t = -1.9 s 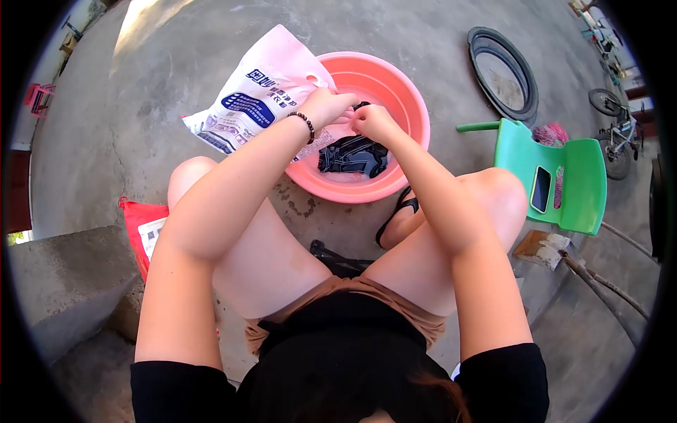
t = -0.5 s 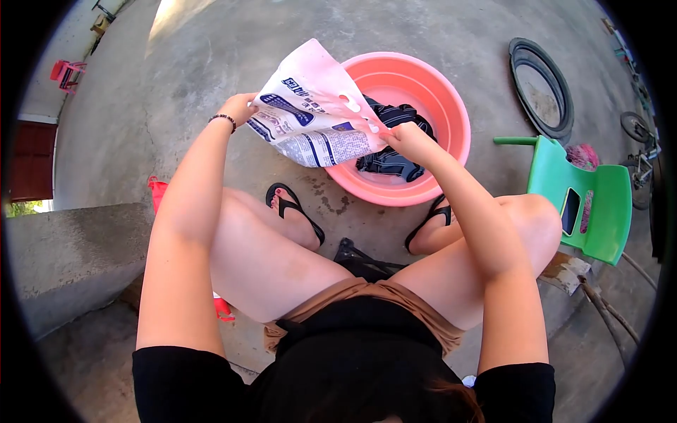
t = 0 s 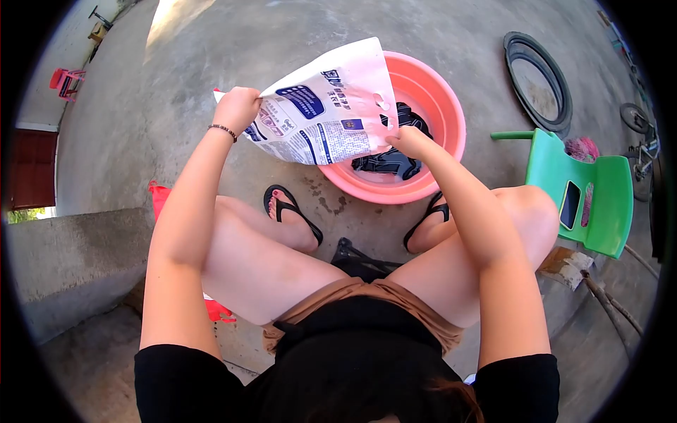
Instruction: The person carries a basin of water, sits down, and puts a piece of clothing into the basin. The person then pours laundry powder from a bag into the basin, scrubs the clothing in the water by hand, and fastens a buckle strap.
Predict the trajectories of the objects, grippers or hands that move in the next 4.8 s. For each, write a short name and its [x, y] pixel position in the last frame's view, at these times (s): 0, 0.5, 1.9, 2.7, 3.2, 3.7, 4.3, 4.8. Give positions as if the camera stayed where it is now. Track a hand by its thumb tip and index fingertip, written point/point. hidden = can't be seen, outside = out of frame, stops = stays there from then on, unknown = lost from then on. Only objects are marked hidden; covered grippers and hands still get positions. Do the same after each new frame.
white laundry powder bag: [317, 111] [326, 112] [334, 109] [350, 111] [356, 113] [358, 117] [353, 117] [348, 107]
left hand: [258, 100]/[256, 104] [270, 107]/[268, 109] [282, 93]/[281, 90] [301, 88]/[302, 84] [319, 93]/[322, 89] [325, 95]/[326, 91] [310, 92]/[310, 89] [306, 91]/[306, 85]
right hand: [387, 141]/[396, 142] [396, 142]/[399, 144] [408, 124]/[408, 127] [414, 125]/[413, 128] [414, 118]/[414, 120] [414, 124]/[416, 122] [416, 127]/[417, 131] [421, 118]/[419, 118]

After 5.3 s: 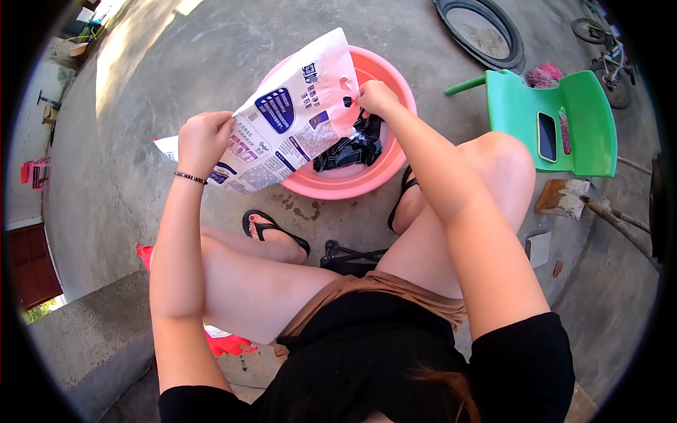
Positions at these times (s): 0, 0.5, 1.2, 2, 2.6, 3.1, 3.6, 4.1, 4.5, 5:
white laundry powder bag: [280, 118] [280, 120] [284, 118] [285, 118] [267, 122] [252, 127] [265, 128] stops
left hand: [230, 120]/[229, 117] [229, 120]/[230, 116] [234, 123]/[235, 118] [234, 125]/[235, 120] [200, 126]/[200, 118] [183, 131]/[181, 126] [207, 127]/[209, 122] [217, 129]/[219, 125] stops
right hand: [360, 101]/[361, 105] [359, 106]/[361, 109] [361, 107]/[362, 110] [364, 109]/[364, 108] [336, 111]/[334, 107] [320, 133]/[320, 132] [333, 120]/[339, 124] [337, 117]/[341, 117] [335, 110]/[338, 113] [335, 115]/[338, 120]

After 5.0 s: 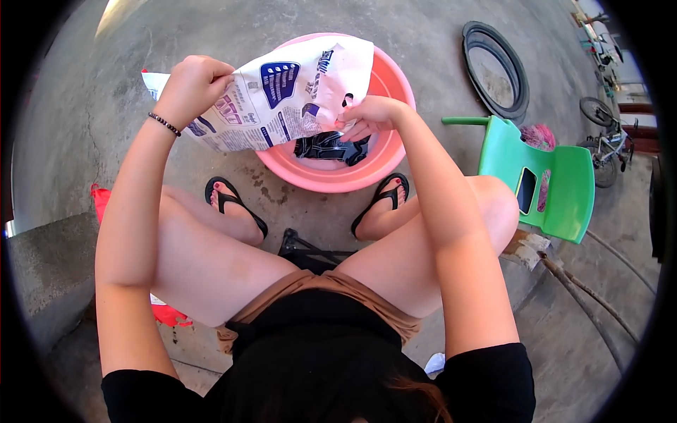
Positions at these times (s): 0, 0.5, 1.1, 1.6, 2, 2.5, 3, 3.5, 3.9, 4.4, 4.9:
white laundry powder bag: [275, 97] [278, 95] [276, 96] [274, 98] [272, 96] [262, 89] [237, 91] [228, 117] [216, 126] [162, 136] [128, 160]
left hand: [226, 78]/[230, 73] [227, 80]/[231, 77] [229, 79]/[232, 76] [228, 81]/[232, 76] [224, 80]/[227, 75] [204, 79]/[203, 77] [165, 102]/[166, 103] [221, 77]/[247, 56] [206, 101]/[207, 98] [113, 114]/[120, 111] [90, 146]/[94, 147]
right hand: [344, 108]/[344, 113] [349, 104]/[348, 108] [348, 104]/[347, 109] [343, 116]/[341, 121] [340, 113]/[338, 114] [334, 93]/[331, 100] [295, 77]/[294, 92] [260, 100]/[258, 108] [251, 102]/[243, 101] [314, 58]/[301, 52] [302, 70]/[288, 70]

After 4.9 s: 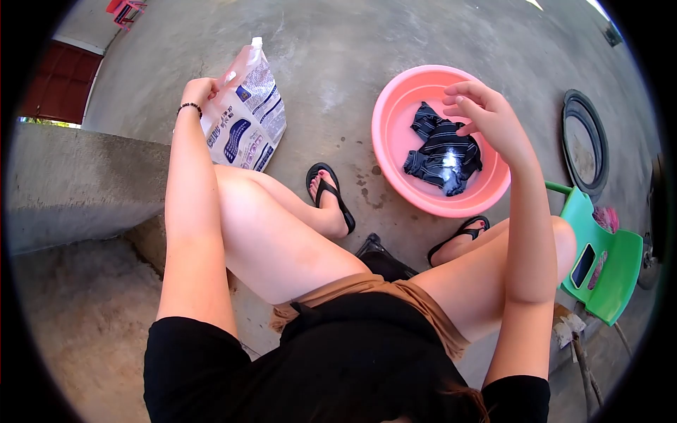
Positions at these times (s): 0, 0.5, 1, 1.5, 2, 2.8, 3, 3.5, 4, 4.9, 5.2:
white laundry powder bag: [245, 114] [252, 120] [254, 119] [269, 123] [253, 117] [264, 117] [267, 115] [259, 114] stops
pink plastic basin: [443, 141] [443, 141] [443, 141] [443, 141] [443, 141] [443, 141] [443, 141] [446, 139] [446, 140] [428, 172] [426, 173]
left hand: [213, 85]/[216, 87] [229, 108]/[222, 113] [231, 94]/[229, 96] [240, 87]/[235, 96] [216, 81]/[215, 91] [234, 86]/[227, 87] [244, 60]/[224, 54] [406, 144]/[399, 139] [382, 162]/[379, 160] [404, 180]/[402, 179] [393, 170]/[391, 170]
right hand: [464, 98]/[449, 93] [448, 106]/[437, 103] [454, 113]/[444, 111] [441, 111]/[431, 107] [446, 112]/[435, 107] [449, 122]/[439, 115] [452, 131]/[443, 123] [413, 211]/[420, 204] [420, 203]/[421, 196] [385, 235]/[392, 231] [445, 174]/[445, 173]

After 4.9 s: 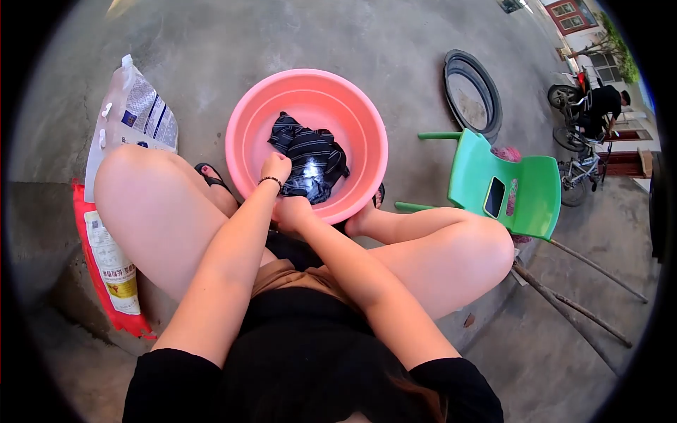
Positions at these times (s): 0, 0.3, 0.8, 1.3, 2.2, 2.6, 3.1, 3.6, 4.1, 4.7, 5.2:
dark striped garment: [310, 157] [310, 157] [300, 154] [338, 101] [306, 134] [301, 150] [299, 156] [301, 157] [327, 133] [340, 144] [330, 147]
left hand: [283, 158]/[282, 159] [272, 151]/[269, 153] [259, 151]/[260, 154] [262, 138]/[265, 142] [263, 144]/[267, 148] [258, 156]/[259, 161] [262, 161]/[260, 166] [274, 163]/[272, 168] [311, 156]/[304, 148] [307, 145]/[310, 134] [294, 103]/[297, 105]
right hand: [277, 217]/[283, 212] [323, 144]/[324, 144] [328, 153]/[329, 149] [362, 92]/[368, 82] [285, 163]/[287, 151] [311, 167]/[312, 167] [309, 194]/[308, 187] [306, 188]/[305, 189] [352, 115]/[341, 118] [382, 112]/[373, 117] [393, 118]/[385, 124]

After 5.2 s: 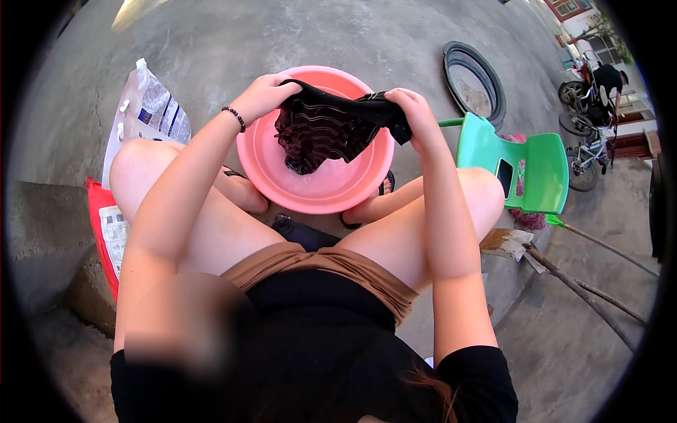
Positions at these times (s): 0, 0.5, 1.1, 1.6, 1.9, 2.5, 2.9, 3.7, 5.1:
dark striped garment: [333, 124] [321, 119] [316, 117] [318, 120] [317, 122] [317, 120] [317, 120] [318, 121] [316, 114]
right hand: [390, 93]/[382, 100] [373, 98]/[371, 105] [356, 107]/[358, 101] [362, 109]/[361, 102] [363, 108]/[360, 102] [365, 107]/[359, 103] [365, 112]/[351, 110] [367, 111]/[352, 108] [353, 118]/[357, 110]

